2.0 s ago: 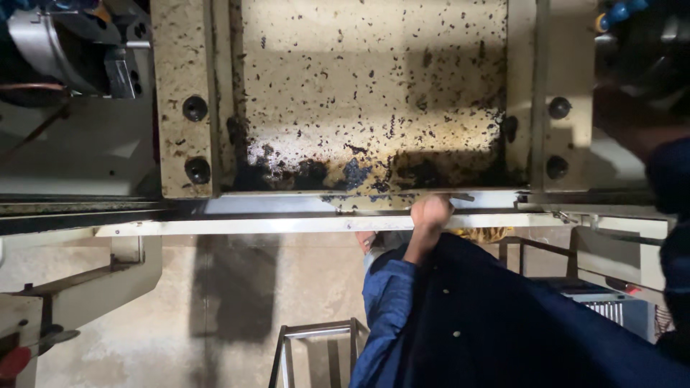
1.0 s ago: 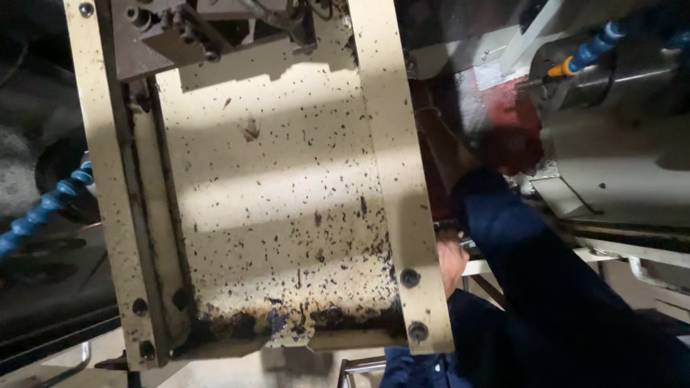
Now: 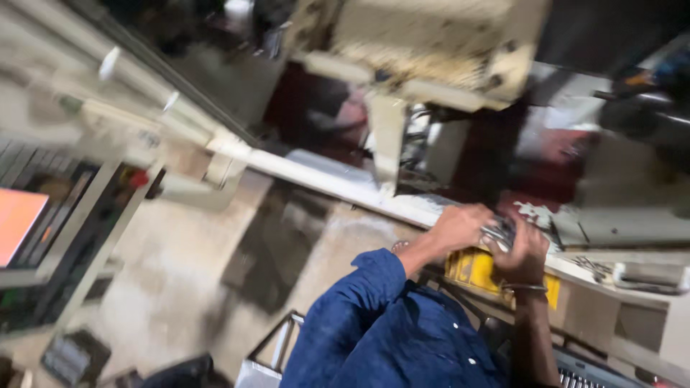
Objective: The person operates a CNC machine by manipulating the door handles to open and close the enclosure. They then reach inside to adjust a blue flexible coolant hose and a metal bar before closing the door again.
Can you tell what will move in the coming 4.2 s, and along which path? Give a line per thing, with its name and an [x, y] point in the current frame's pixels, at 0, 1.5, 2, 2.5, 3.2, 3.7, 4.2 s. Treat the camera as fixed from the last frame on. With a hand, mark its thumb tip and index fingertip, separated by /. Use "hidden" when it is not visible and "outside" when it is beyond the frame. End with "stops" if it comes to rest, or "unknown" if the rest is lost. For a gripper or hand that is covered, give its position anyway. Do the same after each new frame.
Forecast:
cream sliding machine door with handle: [119, 75] [179, 104] [194, 85] [268, 114] [284, 109] [270, 102] [270, 102]
cream sliding machine door with warning labels: [641, 264] hidden [562, 226] [496, 197] [460, 164] [605, 224] [605, 224]
shiny steel shaft: [491, 232] [152, 127] [209, 117] [327, 156] [340, 190] [373, 251] [467, 320]
shiny steel shaft: [505, 230] hidden hidden [483, 216] [415, 215] [437, 267] [472, 330]
left hand: [484, 232]/[488, 222] [153, 117]/[126, 104] [205, 100]/[204, 93] [335, 154]/[346, 147] [345, 182]/[362, 156] [384, 235]/[391, 235] [407, 253]/[414, 246]
right hand: [496, 241]/[510, 215] [555, 244]/[548, 240] [597, 244]/[585, 236] [468, 202]/[463, 203] [399, 199]/[401, 186] [423, 267]/[419, 267] [454, 324]/[459, 312]

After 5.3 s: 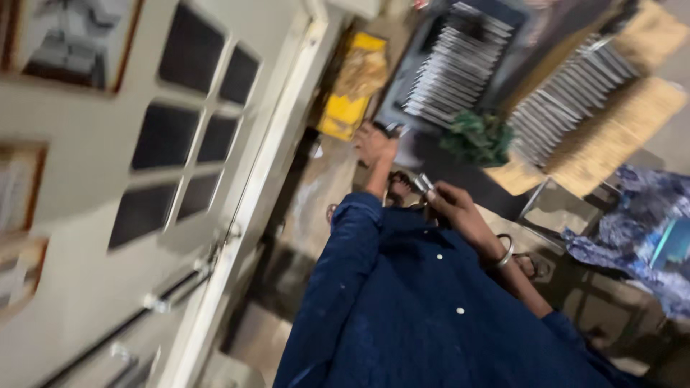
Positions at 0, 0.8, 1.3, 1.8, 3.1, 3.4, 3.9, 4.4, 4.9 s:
shiny steel shaft: [422, 190] [396, 200] [387, 213] [389, 219] [387, 214] [386, 212] [393, 222] [384, 218] [389, 222]
shiny steel shaft: [429, 185] [405, 196] [395, 208] [396, 215] [398, 211] [397, 208] [409, 220] [395, 213] [399, 222]
small flat metal snap gauge: [395, 130] [363, 182] [375, 207] [375, 212] [374, 205] [375, 208] [367, 198] [374, 213] [368, 204]
left hand: [404, 125]/[359, 121] [371, 151]/[372, 165] [393, 168]/[395, 178] [397, 176]/[401, 179] [398, 171]/[398, 161] [401, 180]/[400, 168] [385, 167]/[385, 161] [398, 186]/[399, 177] [391, 171]/[391, 166]
right hand: [430, 193]/[427, 203] [396, 202]/[394, 207] [384, 215]/[388, 219] [384, 219]/[392, 217] [387, 215]/[395, 219] [388, 214]/[394, 216] [401, 226]/[407, 231] [385, 217]/[392, 219] [389, 231]/[387, 223]

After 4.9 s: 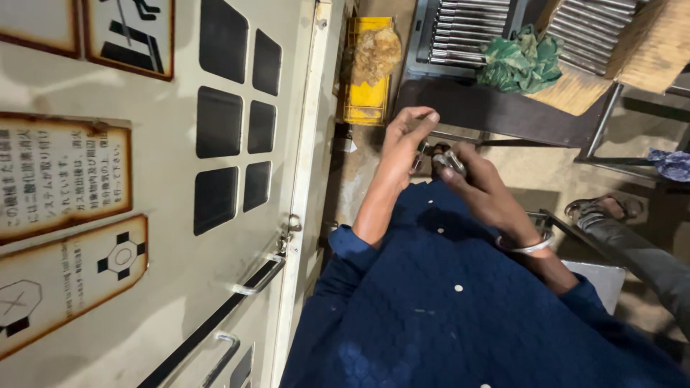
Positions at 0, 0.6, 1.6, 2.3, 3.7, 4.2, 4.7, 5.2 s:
shiny steel shaft: [444, 164] [441, 161] [486, 199] [438, 151] [525, 129] [503, 48] outside outside
shiny steel shaft: [455, 161] [455, 155] [514, 205] [454, 144] [547, 131] [519, 40] outside outside
small flat metal snap gauge: [418, 157] [433, 158] [401, 121] [429, 155] hidden [426, 99] [424, 108] [424, 108]
left hand: [433, 117]/[432, 114] [449, 126]/[447, 120] [408, 90]/[408, 89] [447, 123]/[445, 116] [447, 82]/[429, 75] [428, 99]/[422, 92] [407, 267]/[397, 263] [417, 269]/[408, 266]
right hand: [447, 171]/[443, 167] [441, 164]/[442, 165] [487, 186]/[484, 179] [440, 155]/[449, 147] [477, 122]/[499, 102] [475, 69]/[486, 51] outside outside

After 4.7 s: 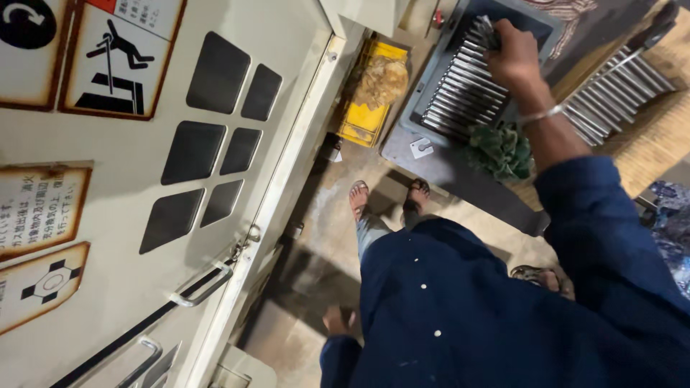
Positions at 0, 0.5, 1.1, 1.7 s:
shiny steel shaft: [482, 32] [481, 38] [495, 38] hidden
left hand: [354, 294]/[346, 287] [363, 298]/[355, 292] [322, 234]/[320, 231] [231, 285]/[232, 275]
right hand: [488, 46]/[494, 35] [493, 47]/[491, 38] [451, 155]/[454, 138] [377, 176]/[372, 160]

